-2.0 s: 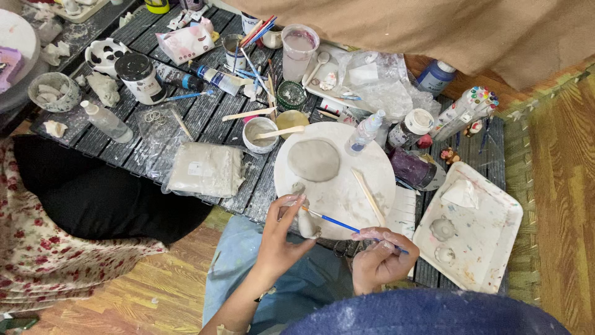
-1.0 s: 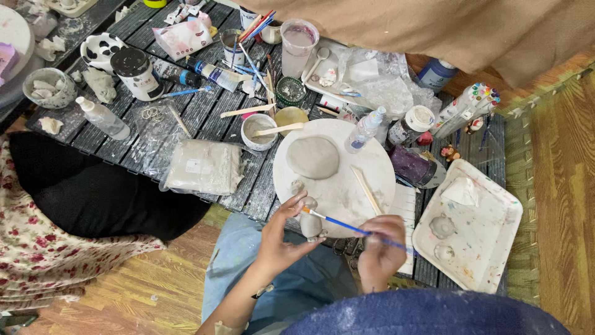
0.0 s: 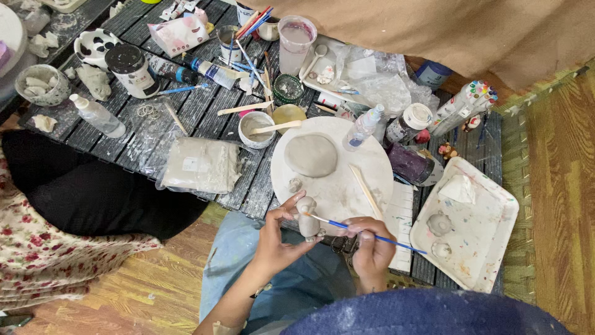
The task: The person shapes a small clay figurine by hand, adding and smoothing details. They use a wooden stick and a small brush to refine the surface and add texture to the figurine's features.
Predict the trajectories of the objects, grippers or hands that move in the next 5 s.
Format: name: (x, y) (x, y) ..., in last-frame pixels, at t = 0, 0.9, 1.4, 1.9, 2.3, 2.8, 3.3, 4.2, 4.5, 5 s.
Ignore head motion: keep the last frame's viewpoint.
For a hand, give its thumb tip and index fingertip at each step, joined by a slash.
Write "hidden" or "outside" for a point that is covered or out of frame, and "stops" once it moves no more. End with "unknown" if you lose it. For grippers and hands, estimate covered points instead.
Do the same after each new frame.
small gray clay figurine: (309, 220) (305, 217) (307, 219) (306, 221) (307, 222) (310, 228) (309, 233) (307, 233) (309, 234) (309, 245)
thin blue paintbrush: (364, 233) (367, 237) (365, 231) (361, 233) (361, 234) (382, 219) (380, 221) (375, 223) (383, 227) (367, 200)
left hand: (318, 237)/(288, 215) (317, 239)/(285, 197) (315, 245)/(291, 191) (315, 247)/(297, 196) (316, 248)/(298, 197) (315, 255)/(309, 203) (312, 264)/(312, 206) (310, 263)/(307, 207) (313, 261)/(308, 209) (305, 275)/(314, 216)
right hand: (367, 227)/(355, 225) (367, 231)/(357, 225) (371, 231)/(356, 224) (363, 234)/(352, 228) (363, 235)/(351, 227) (393, 215)/(375, 216) (392, 222)/(372, 221) (388, 221)/(370, 223) (394, 227)/(376, 224) (381, 194)/(363, 203)

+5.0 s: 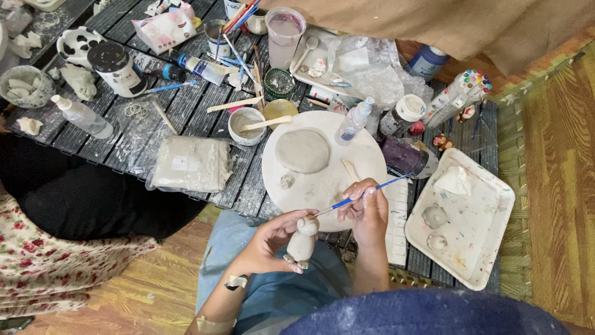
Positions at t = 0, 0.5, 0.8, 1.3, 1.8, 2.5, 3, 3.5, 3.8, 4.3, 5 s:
small gray clay figurine: (302, 242) (304, 241) (303, 240) (302, 237) (307, 237) (307, 232) (307, 230) (307, 229) (308, 230) (306, 236) (304, 236)
thin blue paintbrush: (360, 195) (363, 196) (368, 202) (373, 206) (376, 207) (381, 232) (381, 223) (384, 215) (383, 221) (384, 229) (381, 223)
left hand: (299, 272)/(307, 213) (301, 273)/(310, 213) (300, 271)/(307, 213) (302, 267)/(305, 209) (310, 261)/(311, 213) (311, 252)/(311, 207) (310, 252)/(313, 208) (312, 249)/(314, 211) (310, 251)/(311, 210) (309, 265)/(307, 210) (306, 267)/(309, 208)
right hand: (374, 189)/(356, 198) (377, 189)/(359, 199) (384, 196)/(365, 203) (389, 200)/(369, 207) (389, 200)/(371, 206) (382, 232)/(366, 225) (384, 219)/(367, 217) (390, 210)/(374, 213) (391, 219)/(374, 219) (389, 228)/(373, 224) (392, 224)/(373, 220)

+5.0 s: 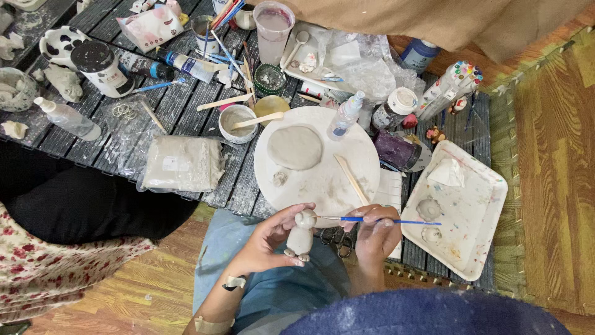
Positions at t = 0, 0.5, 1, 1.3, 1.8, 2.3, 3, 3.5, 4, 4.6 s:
thin blue paintbrush: (377, 221) (369, 209) (369, 217) (374, 213) (357, 250) (349, 247) (375, 221) (368, 189) (374, 205) (361, 189)
left hand: (302, 266)/(304, 206) (295, 269)/(305, 211) (299, 264)/(302, 206) (302, 265)/(304, 208) (309, 257)/(301, 204) (307, 249)/(293, 198) (306, 245)/(299, 202) (307, 251)/(305, 208) (307, 248)/(303, 205) (310, 251)/(310, 207)
right hand: (388, 221)/(369, 217) (384, 206)/(365, 210) (385, 213)/(366, 217) (387, 212)/(368, 213) (368, 258)/(361, 244) (352, 248)/(348, 239) (381, 217)/(369, 213) (371, 181)/(359, 187) (376, 201)/(361, 204) (357, 182)/(346, 191)

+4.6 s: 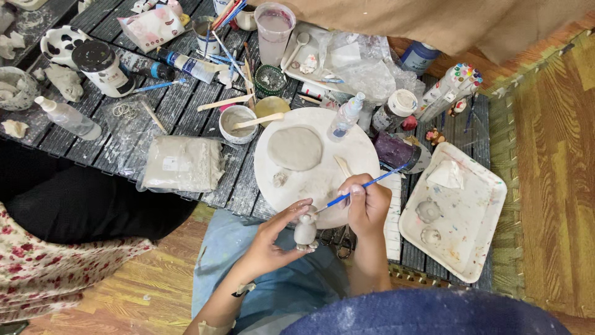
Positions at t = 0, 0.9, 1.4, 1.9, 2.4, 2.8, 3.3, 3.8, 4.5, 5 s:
small gray clay figurine: (305, 229) (305, 224) (301, 223) (302, 222) (301, 222) (300, 220) (296, 219) (299, 231) (297, 221) (278, 210)
thin blue paintbrush: (361, 188) (352, 206) (384, 183) (360, 195) (363, 209) (360, 216) (366, 216) (366, 202) (358, 244) (348, 201)
left hand: (309, 250)/(309, 207) (308, 245)/(306, 203) (307, 244)/(298, 198) (308, 246)/(297, 199) (307, 247)/(296, 199) (308, 243)/(293, 197) (302, 246)/(289, 194) (302, 259)/(300, 203) (307, 245)/(289, 200) (287, 235)/(272, 185)
right hand: (357, 182)/(345, 190) (342, 198)/(340, 201) (390, 175)/(377, 183) (370, 186)/(358, 193) (369, 203)/(358, 206) (363, 209)/(356, 210) (374, 208)/(364, 209) (371, 193)/(360, 199) (357, 242)/(352, 234) (348, 199)/(343, 195)

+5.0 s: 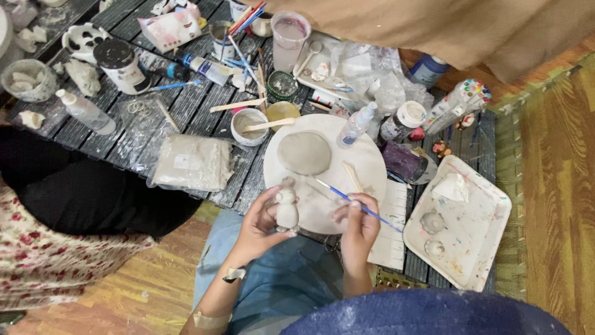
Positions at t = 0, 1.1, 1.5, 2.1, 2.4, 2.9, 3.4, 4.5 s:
small gray clay figurine: (286, 210) (297, 212) (299, 214) (302, 217) (305, 215) (303, 215) (301, 216) (297, 213)
thin blue paintbrush: (355, 204) (316, 196) (321, 199) (324, 196) (322, 197) (323, 197) (321, 211) (327, 198)
left hand: (294, 235)/(281, 185) (303, 234)/(288, 192) (304, 237)/(291, 194) (307, 235)/(300, 199) (303, 235)/(300, 201) (308, 238)/(299, 198) (308, 238)/(296, 195) (303, 234)/(292, 189)
right hand: (355, 203)/(350, 198) (291, 219)/(309, 199) (302, 215)/(314, 204) (307, 214)/(317, 196) (300, 220)/(316, 198) (300, 217)/(316, 199) (311, 225)/(316, 217) (309, 211)/(321, 201)

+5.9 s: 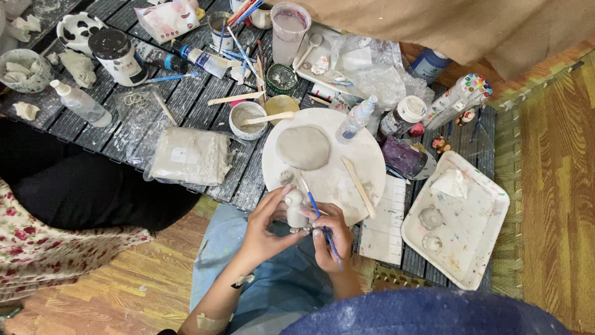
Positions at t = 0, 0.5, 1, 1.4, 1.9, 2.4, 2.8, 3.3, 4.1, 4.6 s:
small gray clay figurine: (297, 210) (300, 214) (301, 214) (300, 216) (295, 207) (303, 210) (307, 214) (311, 215) (311, 214) (310, 219)
thin blue paintbrush: (320, 220) (319, 215) (327, 192) (350, 194) (321, 210) (324, 212) (321, 210) (337, 207) (325, 207) (346, 202)
left hand: (303, 234)/(289, 186) (306, 236)/(296, 189) (305, 239)/(298, 192) (306, 239)/(295, 191) (303, 228)/(287, 183) (308, 234)/(299, 188) (309, 238)/(300, 199) (310, 242)/(302, 199) (317, 242)/(290, 182) (317, 237)/(295, 191)
right hand: (315, 227)/(317, 223) (314, 223)/(316, 219) (304, 211)/(319, 195) (334, 206)/(343, 196) (311, 224)/(318, 216) (313, 226)/(320, 219) (304, 235)/(316, 213) (323, 228)/(331, 213) (319, 226)/(323, 213) (340, 218)/(340, 208)

